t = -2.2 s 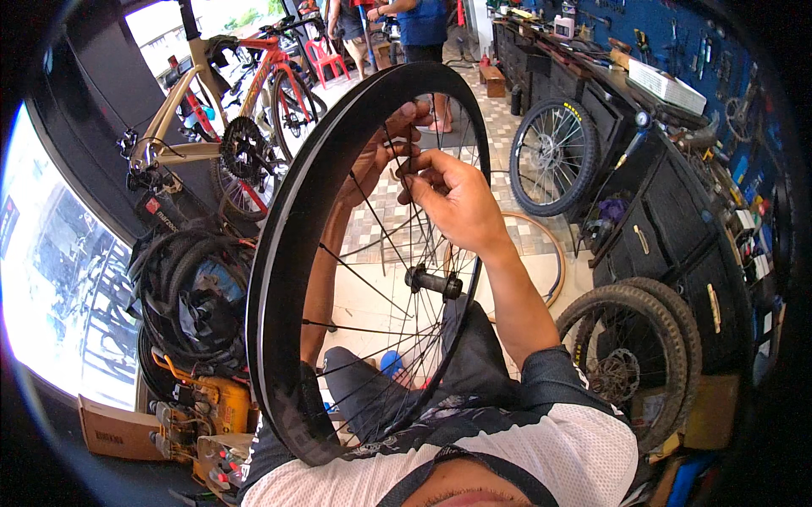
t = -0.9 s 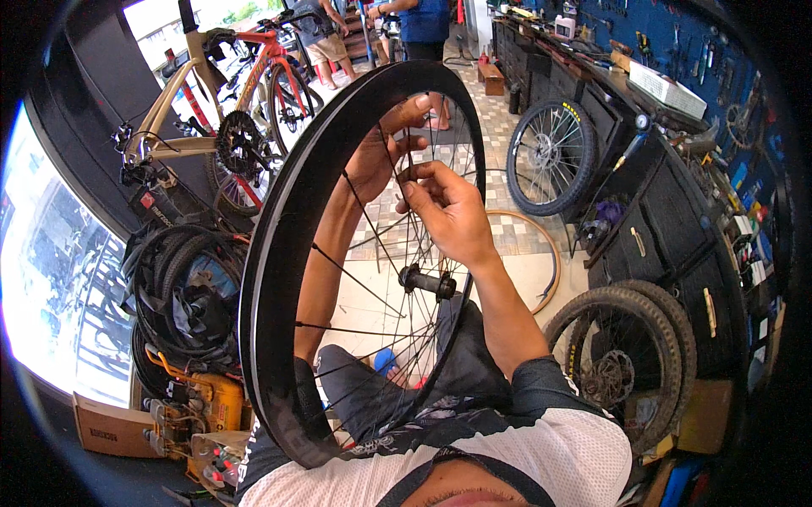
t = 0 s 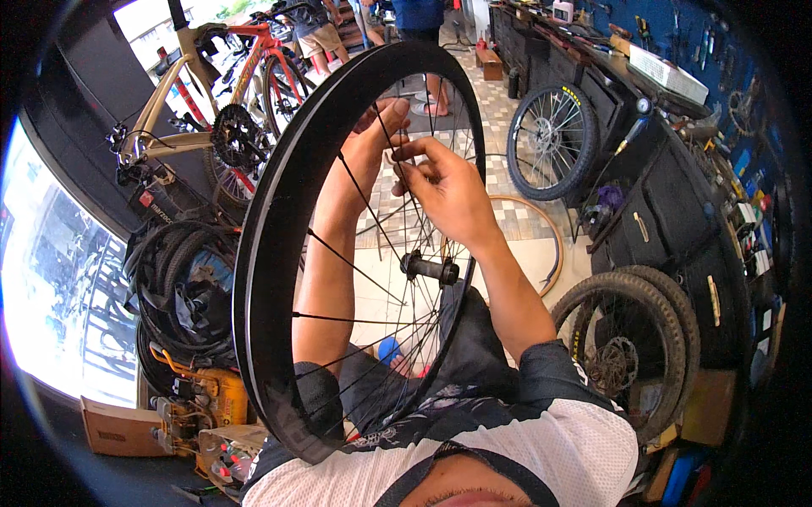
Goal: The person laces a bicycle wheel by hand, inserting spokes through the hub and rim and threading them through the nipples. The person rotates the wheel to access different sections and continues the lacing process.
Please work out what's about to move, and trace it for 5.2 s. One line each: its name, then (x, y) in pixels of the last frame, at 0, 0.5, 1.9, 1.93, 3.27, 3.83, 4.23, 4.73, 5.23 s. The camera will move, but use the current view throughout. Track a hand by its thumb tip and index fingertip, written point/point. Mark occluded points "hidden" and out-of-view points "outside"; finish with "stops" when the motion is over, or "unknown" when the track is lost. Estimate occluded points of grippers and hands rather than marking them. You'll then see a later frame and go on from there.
thin black spoke: hidden hidden (437, 286) (442, 286) (432, 245) (423, 211) (419, 193) (420, 184) (418, 181)
left hand: (400, 106)/(399, 99) (320, 196)/(325, 194) (388, 93)/(404, 95) (390, 91)/(407, 94) (393, 82)/(409, 82) (400, 82)/(418, 82) (403, 80)/(418, 82) (400, 81)/(416, 82) (396, 83)/(414, 82)
right hand: (400, 170)/(400, 155) (428, 176)/(424, 172) (478, 313)/(473, 292) (486, 314)/(481, 294) (451, 251)/(454, 239) (431, 243)/(442, 235) (434, 238)/(436, 232) (432, 234)/(431, 222) (441, 216)/(431, 207)

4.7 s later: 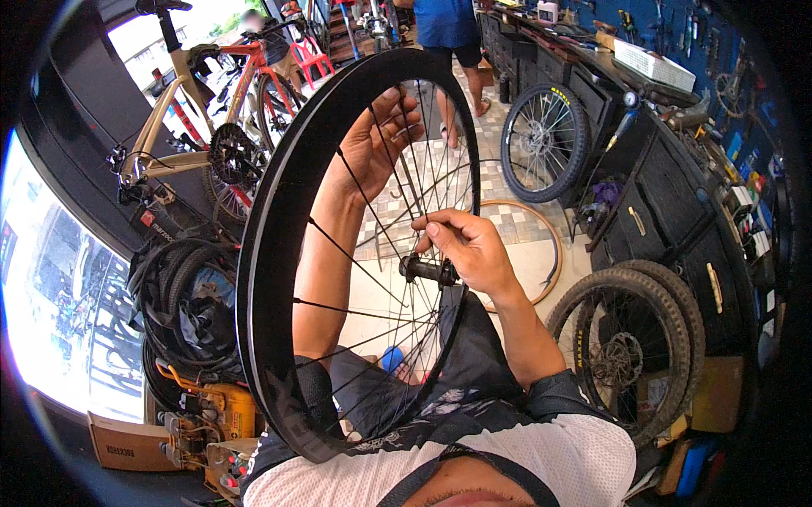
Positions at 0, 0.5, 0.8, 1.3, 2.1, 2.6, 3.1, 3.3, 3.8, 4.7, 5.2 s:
left hand: (380, 95)/(396, 95) (377, 97)/(394, 95) (369, 105)/(397, 96) (318, 206)/(344, 183) (356, 142)/(384, 124) (342, 145)/(370, 128) (343, 143)/(373, 128) (334, 149)/(358, 133) (349, 144)/(373, 137) (338, 136)/(362, 114) (387, 121)/(401, 137)
right hand: (420, 240)/(419, 229) (428, 222)/(418, 214) (437, 210)/(442, 198) (428, 231)/(432, 218) (415, 216)/(431, 218) (413, 213)/(426, 215) (403, 206)/(426, 213) (403, 213)/(424, 223) (420, 192)/(421, 175) (422, 187)/(431, 179) (431, 166)/(440, 164)

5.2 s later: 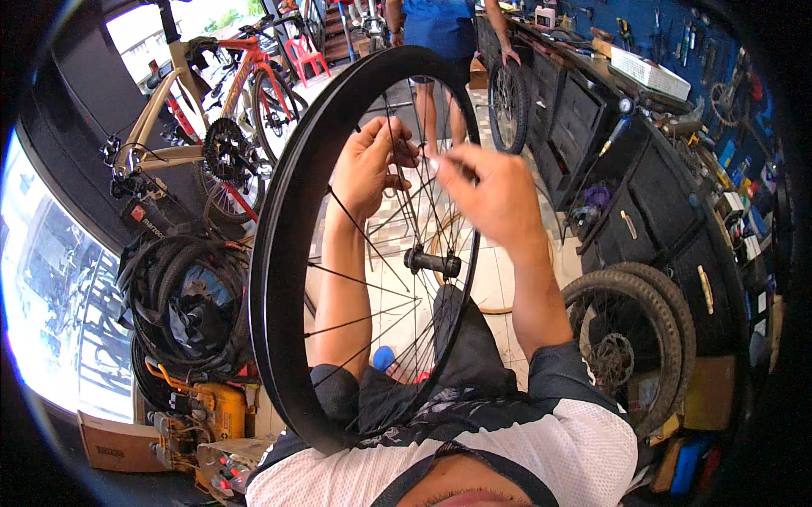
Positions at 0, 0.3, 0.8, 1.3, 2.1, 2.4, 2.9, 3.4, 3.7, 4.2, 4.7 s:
thin black spoke: hidden hidden hidden (492, 252) (396, 236) (393, 234) (412, 208) (396, 219) (394, 202) (403, 178) (409, 174)
left hand: (392, 118)/(405, 135) (412, 117)/(421, 145) (395, 131)/(409, 144) (386, 225)/(406, 227) (389, 238)/(403, 237) (332, 228)/(343, 224) (391, 201)/(406, 202) (387, 196)/(377, 221) (348, 143)/(359, 117) (349, 133)/(372, 119) (343, 133)/(366, 113)
right hand: (437, 163)/(444, 162) (418, 88)/(424, 90) (488, 81)/(484, 88) (572, 249)/(570, 253) (465, 239)/(455, 218) (456, 235)/(443, 228) (453, 227)/(457, 207) (433, 242)/(425, 231) (437, 245)/(428, 233) (489, 197)/(492, 177) (436, 182)/(442, 164)

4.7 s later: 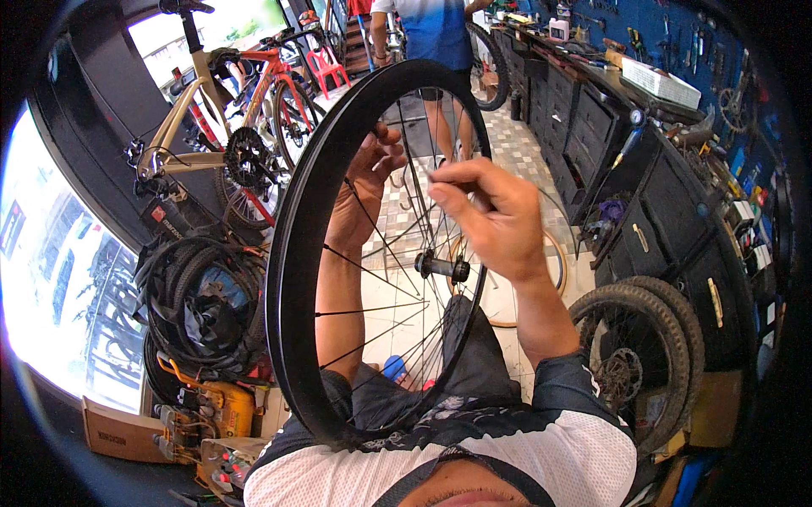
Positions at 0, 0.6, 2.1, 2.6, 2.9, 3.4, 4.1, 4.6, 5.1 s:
black deep-rim bicycle wheel: (425, 264) (427, 262) (429, 263) (430, 263) (429, 264) (429, 264) (432, 268) (432, 269) (441, 266)
thin black spoke: (412, 184) (411, 184) (413, 193) (412, 197) (411, 199) (411, 201) hidden hidden hidden
left hand: (353, 145)/(375, 127) (371, 139)/(390, 128) (366, 142)/(390, 135) (360, 141)/(387, 129) (362, 138)/(388, 128) (361, 142)/(387, 130) (340, 173)/(366, 151) (337, 164)/(369, 133) (383, 158)/(402, 129)
right hand: (436, 191)/(442, 175) (411, 186)/(417, 175) (404, 183)/(406, 173) (396, 180)/(400, 168) (391, 185)/(400, 168) (397, 180)/(405, 169) (440, 213)/(436, 205) (427, 219)/(427, 210) (423, 208)/(424, 209)

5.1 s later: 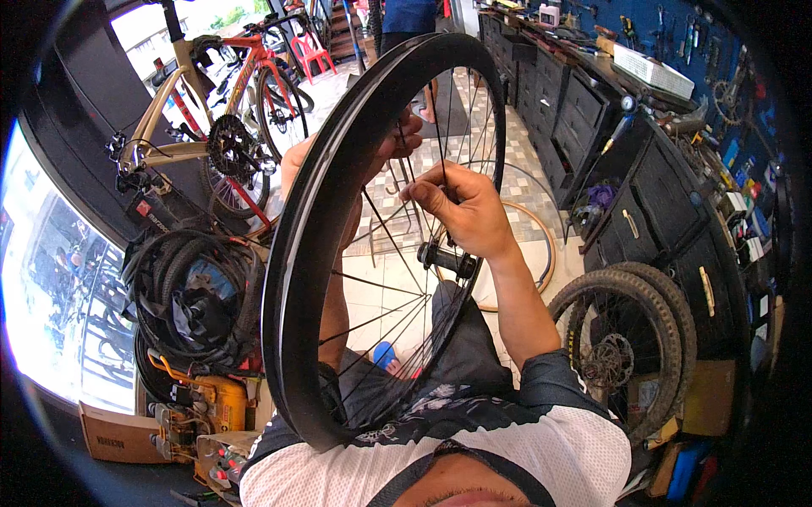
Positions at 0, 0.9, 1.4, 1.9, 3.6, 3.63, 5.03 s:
black deep-rim bicycle wheel: (429, 253) (418, 254) (420, 256) (421, 260) (420, 267) (420, 267) (400, 263)
left hand: (364, 141)/(385, 111) (357, 141)/(383, 127) (369, 136)/(384, 120) (349, 146)/(373, 133) (383, 143)/(383, 124) (385, 143)/(384, 122) (375, 220)/(391, 220)
right hand: (408, 193)/(409, 194) (388, 198)/(394, 194) (388, 193)/(412, 205) (387, 206)/(413, 215) (389, 204)/(414, 206) (389, 205)/(415, 205) (550, 260)/(561, 253)

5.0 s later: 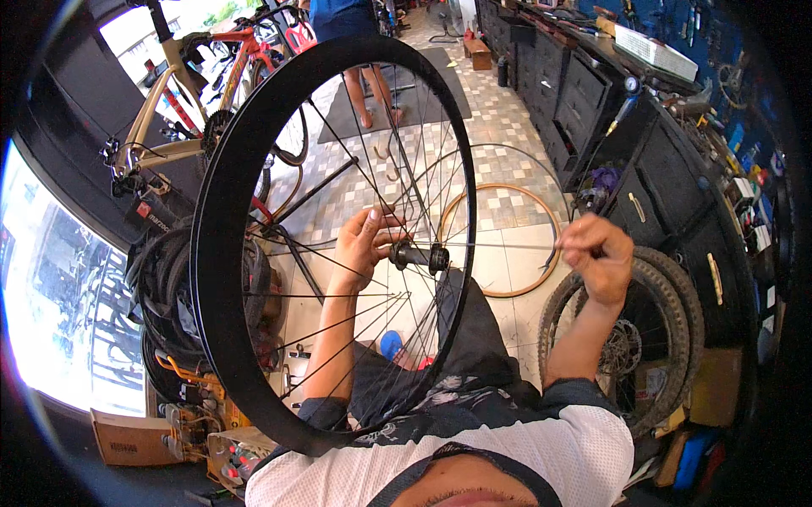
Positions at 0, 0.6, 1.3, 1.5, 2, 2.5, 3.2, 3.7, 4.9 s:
black deep-rim bicycle wheel: (401, 253) (408, 252) (410, 248) (414, 246) (407, 248) (406, 237) (419, 240) stops
thin black spoke: (482, 245) (414, 241) (391, 215) (409, 210) (392, 225) (378, 179) (403, 161) (394, 165) (388, 172)
left hand: (374, 210)/(391, 210) (380, 229)/(396, 222) (337, 197)/(352, 191) (370, 200)/(382, 193) (372, 204)/(391, 212) (350, 121)/(347, 92) (326, 110)/(358, 89) (338, 108)/(369, 89) (328, 112)/(356, 96)
right hand: (556, 250)/(567, 243) (443, 254)/(445, 239) (437, 247)/(448, 236) (444, 229)/(453, 207) (500, 164)/(497, 154) (496, 121)/(480, 110) (415, 183)/(421, 162) (395, 183)/(399, 161) (379, 178)/(385, 165)

